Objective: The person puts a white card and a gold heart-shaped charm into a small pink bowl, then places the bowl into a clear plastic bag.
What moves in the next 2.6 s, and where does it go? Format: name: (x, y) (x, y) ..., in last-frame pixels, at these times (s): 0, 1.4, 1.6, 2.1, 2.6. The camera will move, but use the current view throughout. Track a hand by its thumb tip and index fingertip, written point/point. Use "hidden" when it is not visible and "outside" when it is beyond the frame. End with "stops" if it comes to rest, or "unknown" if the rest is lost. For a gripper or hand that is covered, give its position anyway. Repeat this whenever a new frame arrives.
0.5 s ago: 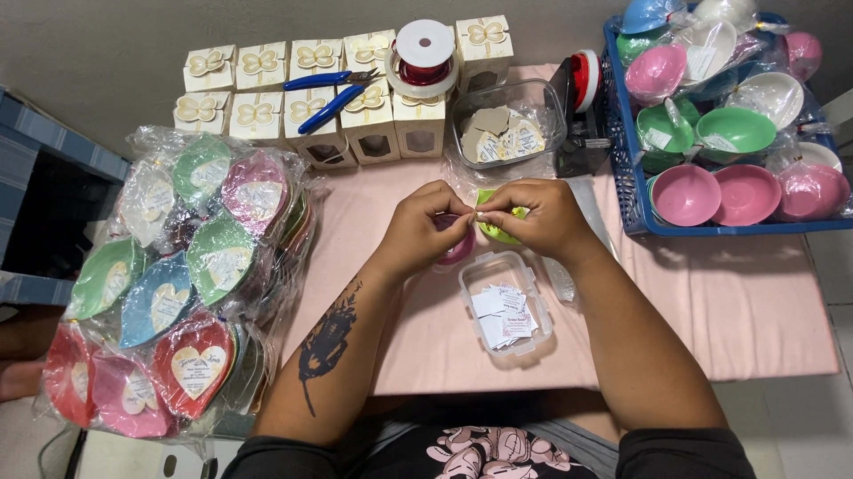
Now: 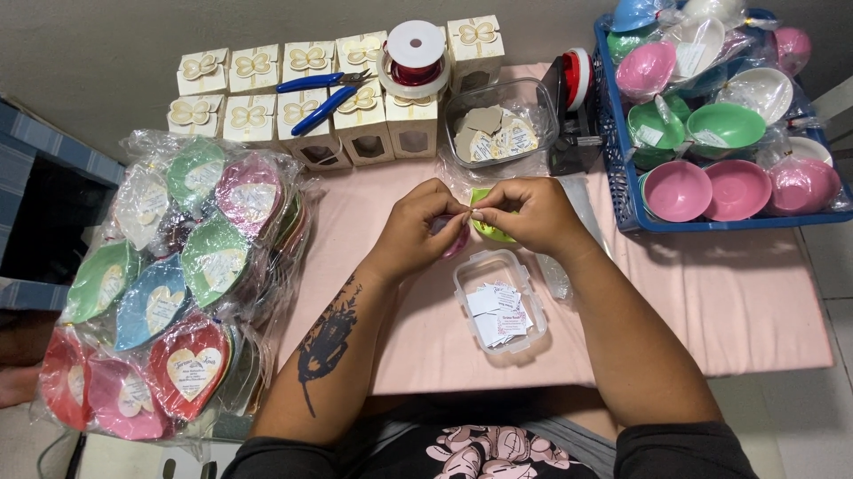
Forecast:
small pink bowl in clear plastic bag: (450, 234) (446, 218) (448, 212) (455, 207) (492, 174)
left hand: (467, 219)/(466, 216) (422, 184)/(449, 188) (407, 183)/(443, 182) (432, 187)/(450, 165) (415, 176)/(439, 156)
right hand: (477, 218)/(475, 207) (483, 200)/(480, 204) (481, 200)/(482, 207) (488, 195)/(483, 204) (530, 169)/(529, 158)

